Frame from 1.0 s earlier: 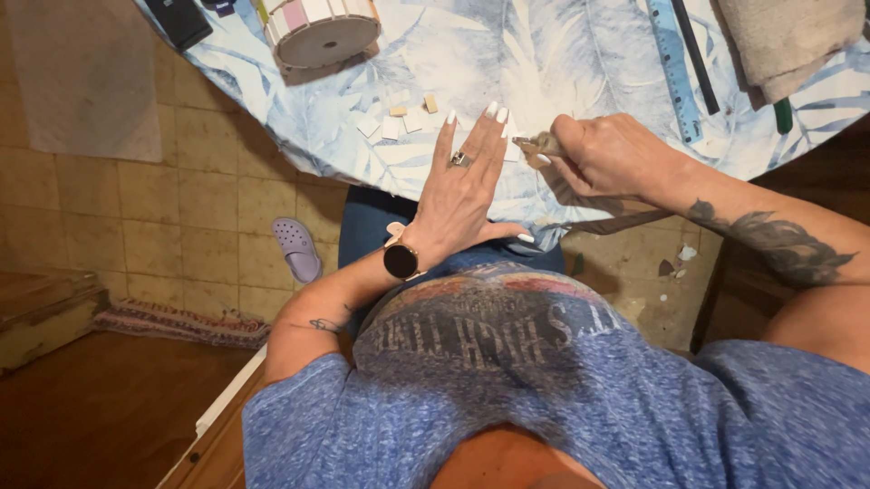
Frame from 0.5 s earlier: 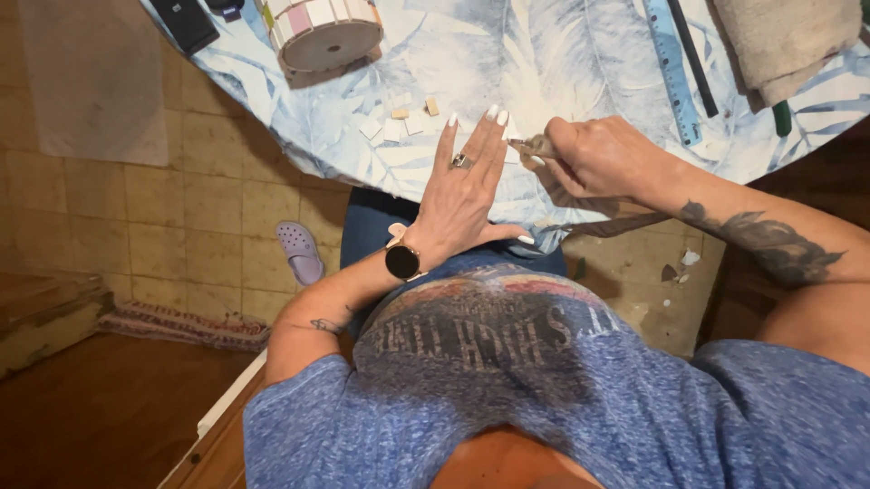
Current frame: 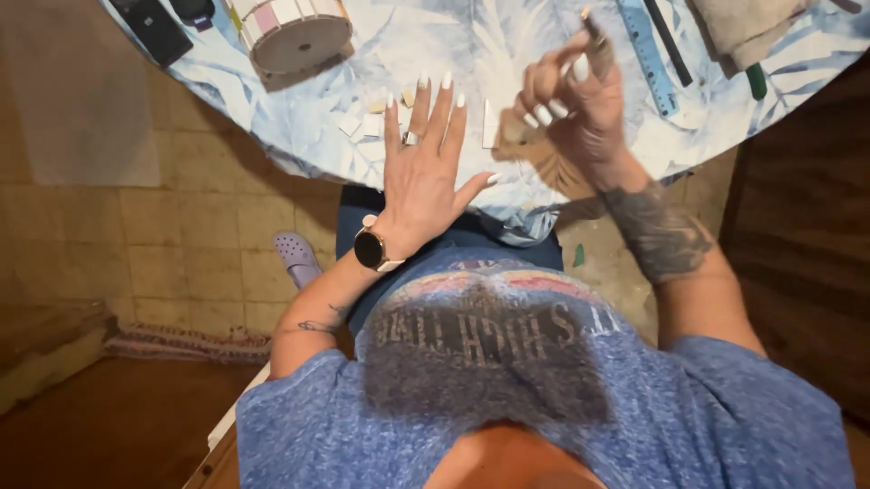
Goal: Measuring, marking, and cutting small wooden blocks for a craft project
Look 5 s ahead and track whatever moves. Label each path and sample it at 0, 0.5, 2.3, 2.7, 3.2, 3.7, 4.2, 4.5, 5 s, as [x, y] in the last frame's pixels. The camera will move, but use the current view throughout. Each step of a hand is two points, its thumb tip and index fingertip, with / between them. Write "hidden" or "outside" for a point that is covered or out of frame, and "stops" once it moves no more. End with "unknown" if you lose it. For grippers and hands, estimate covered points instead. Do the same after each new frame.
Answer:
glass cutter with translucent handle: [597, 49] [589, 47] [532, 35] stops
white angled tile strip: [491, 125] [491, 125] [491, 141] [474, 118] [440, 110] [493, 113] [503, 149] [494, 135] [481, 121]
black-handled pliers: hidden hidden hidden [574, 67] [543, 62] [550, 54] [496, 70] [533, 26] [565, 124]
left hand: [495, 173]/[464, 98] [493, 162]/[474, 93] [493, 170]/[477, 96] [476, 147]/[456, 73] [445, 144]/[426, 80] [466, 116]/[461, 96] [485, 147]/[493, 129] [476, 144]/[489, 84] [470, 126]/[475, 94]
right hand: [564, 70]/[564, 62] [545, 53]/[548, 54] unknown

